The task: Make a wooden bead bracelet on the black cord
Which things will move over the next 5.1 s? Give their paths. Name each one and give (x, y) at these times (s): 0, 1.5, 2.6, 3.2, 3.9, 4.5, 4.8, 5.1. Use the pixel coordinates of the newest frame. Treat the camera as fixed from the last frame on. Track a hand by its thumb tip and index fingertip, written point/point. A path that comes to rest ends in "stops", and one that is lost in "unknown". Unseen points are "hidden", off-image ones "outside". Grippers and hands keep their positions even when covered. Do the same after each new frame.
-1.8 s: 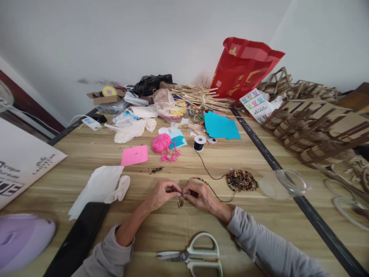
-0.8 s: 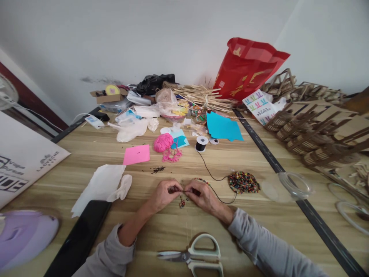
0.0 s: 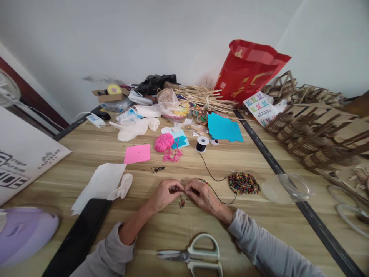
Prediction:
black cord strung with wooden beads: (200, 180) (186, 185) (186, 189) (187, 188) (199, 180) (197, 180) (195, 180) (194, 180)
left hand: (182, 193)/(184, 192) (181, 187)/(180, 188) (181, 190)/(183, 192) (181, 198)/(184, 201) (180, 193)/(183, 192) stops
right hand: (186, 191)/(185, 194) (190, 190)/(187, 184) (188, 189)/(188, 191) (188, 189)/(186, 191) (187, 191)/(186, 193) (187, 191)/(187, 194) stops

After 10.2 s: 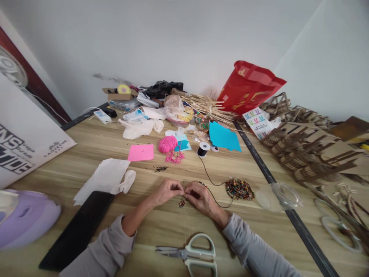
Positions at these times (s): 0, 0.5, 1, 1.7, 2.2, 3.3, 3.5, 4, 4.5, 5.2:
black cord strung with wooden beads: (197, 182) (186, 188) (186, 191) (193, 187) (194, 183) (187, 183) (188, 184) (187, 184) (188, 189) (188, 196)
left hand: (184, 194)/(183, 195) (183, 185)/(180, 186) (183, 186)/(180, 187) (181, 184)/(178, 186) (181, 183)/(178, 185) (183, 188)/(182, 190) (183, 189)/(182, 190) (184, 188)/(183, 191) (184, 186)/(183, 191) (184, 189)/(183, 192)
right hand: (185, 196)/(186, 196) (191, 194)/(189, 188) (188, 192)/(180, 187) (207, 180)/(204, 175) (213, 188)/(214, 190) (186, 189)/(185, 189) stops

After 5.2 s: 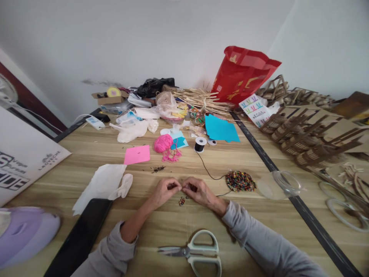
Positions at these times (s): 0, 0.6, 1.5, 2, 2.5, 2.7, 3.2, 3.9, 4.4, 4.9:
right hand: (183, 189)/(183, 190) (184, 189)/(183, 191) (190, 178)/(189, 180) (195, 171)/(194, 176) (184, 189)/(185, 188) stops

